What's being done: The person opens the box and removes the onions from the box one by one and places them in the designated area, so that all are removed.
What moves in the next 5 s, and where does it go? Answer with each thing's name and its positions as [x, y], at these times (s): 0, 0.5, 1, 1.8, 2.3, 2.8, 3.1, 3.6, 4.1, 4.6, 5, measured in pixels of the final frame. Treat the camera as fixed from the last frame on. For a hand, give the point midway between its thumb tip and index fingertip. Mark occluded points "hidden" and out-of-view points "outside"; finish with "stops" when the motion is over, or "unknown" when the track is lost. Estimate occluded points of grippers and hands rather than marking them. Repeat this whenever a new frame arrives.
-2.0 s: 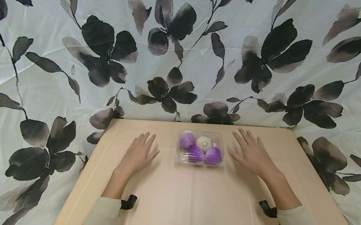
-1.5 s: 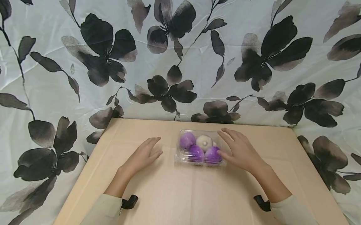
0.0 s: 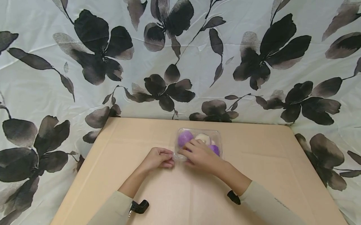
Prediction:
right hand: [180, 158] [177, 161] [180, 158] [181, 156] [180, 155] [180, 154] [181, 154] [180, 155] [181, 155] [183, 151] [185, 145]

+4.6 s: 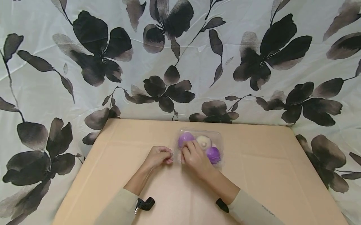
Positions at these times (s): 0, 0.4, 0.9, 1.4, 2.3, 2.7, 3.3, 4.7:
right hand: [184, 151] [186, 146] [186, 143] [191, 135] [202, 118] [212, 113] [222, 107] [219, 130]

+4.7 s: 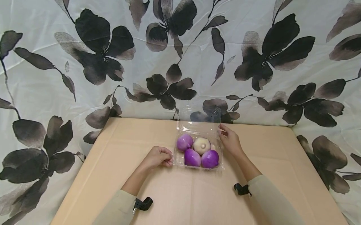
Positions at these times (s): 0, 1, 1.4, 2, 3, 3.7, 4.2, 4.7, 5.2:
purple onion: [210, 159] [210, 159] [210, 159] [210, 159] [211, 160] [211, 160] [213, 156] [223, 145] [249, 134]
right hand: [220, 130] [219, 131] [221, 130] [215, 145] [208, 163] [208, 162] [209, 157] [222, 144] [249, 131]

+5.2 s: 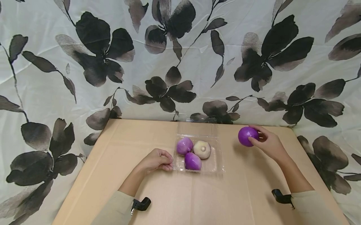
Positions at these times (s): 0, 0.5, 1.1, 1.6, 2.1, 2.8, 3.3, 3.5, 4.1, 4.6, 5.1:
purple onion: [248, 136] [267, 136] [278, 139] stops
right hand: [249, 133] [270, 132] [285, 135] [288, 133] [286, 134] [286, 134] [288, 134] [289, 135] [288, 135] [289, 135] [293, 130]

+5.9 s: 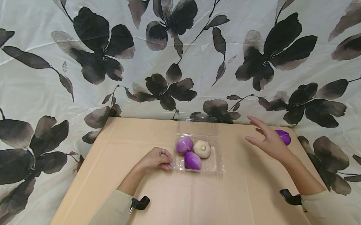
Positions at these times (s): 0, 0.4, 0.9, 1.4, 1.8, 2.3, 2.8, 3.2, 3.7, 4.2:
purple onion: [193, 161] [193, 161] [193, 161] [193, 161] [194, 161] [194, 160] [197, 158] [205, 149] [225, 138] [247, 133]
right hand: [246, 128] [219, 138] [197, 154] [191, 165] [189, 165] [190, 164] [194, 160] [206, 151] [227, 138] [250, 134]

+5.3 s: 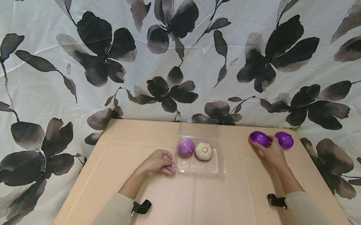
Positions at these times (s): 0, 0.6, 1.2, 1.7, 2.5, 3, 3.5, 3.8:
right hand: [263, 140] [260, 138] [260, 138] [261, 138] [262, 138] [252, 135] [220, 140] [209, 145]

